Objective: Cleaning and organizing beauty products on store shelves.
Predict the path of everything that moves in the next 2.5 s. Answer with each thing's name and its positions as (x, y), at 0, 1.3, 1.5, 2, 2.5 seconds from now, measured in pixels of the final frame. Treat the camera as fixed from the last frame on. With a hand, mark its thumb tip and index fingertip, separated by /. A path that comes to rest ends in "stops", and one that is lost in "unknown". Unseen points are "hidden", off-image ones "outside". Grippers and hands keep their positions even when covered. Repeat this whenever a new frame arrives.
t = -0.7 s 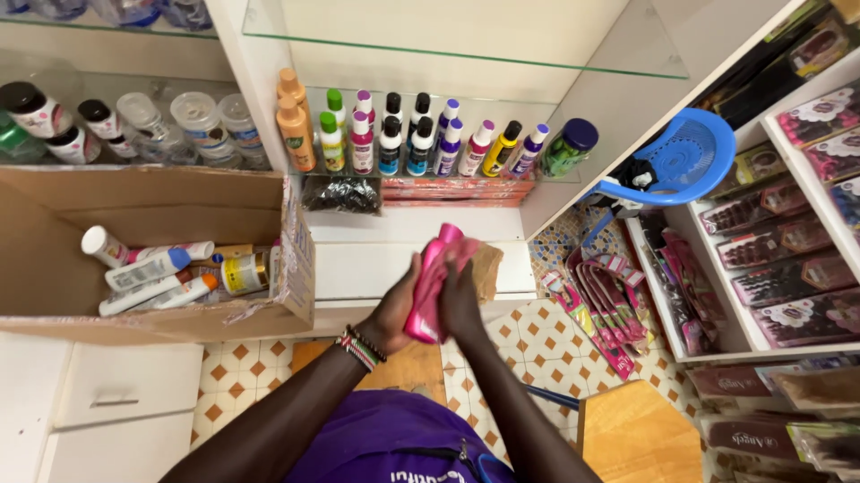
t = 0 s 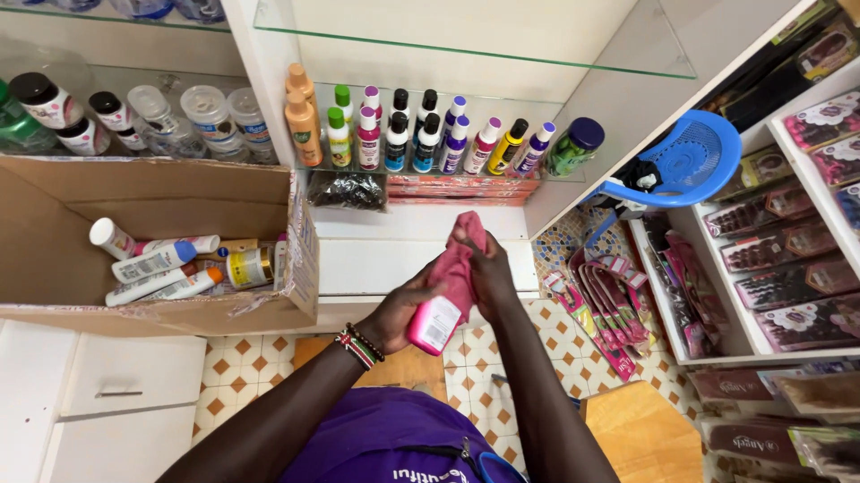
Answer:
pink lotion bottle: (445, 298) (434, 287) (432, 287) (415, 245) (437, 290)
pink cleaning cloth: (460, 263) (445, 235) (446, 247) (400, 288) (452, 243)
left hand: (443, 287)/(454, 260) (413, 264)/(439, 254) (413, 258)/(444, 259) (379, 217)/(430, 224) (442, 277)/(457, 263)
right hand: (458, 233)/(460, 232) (435, 218)/(463, 214) (448, 219)/(445, 218) (396, 289)/(436, 257) (459, 222)/(465, 227)

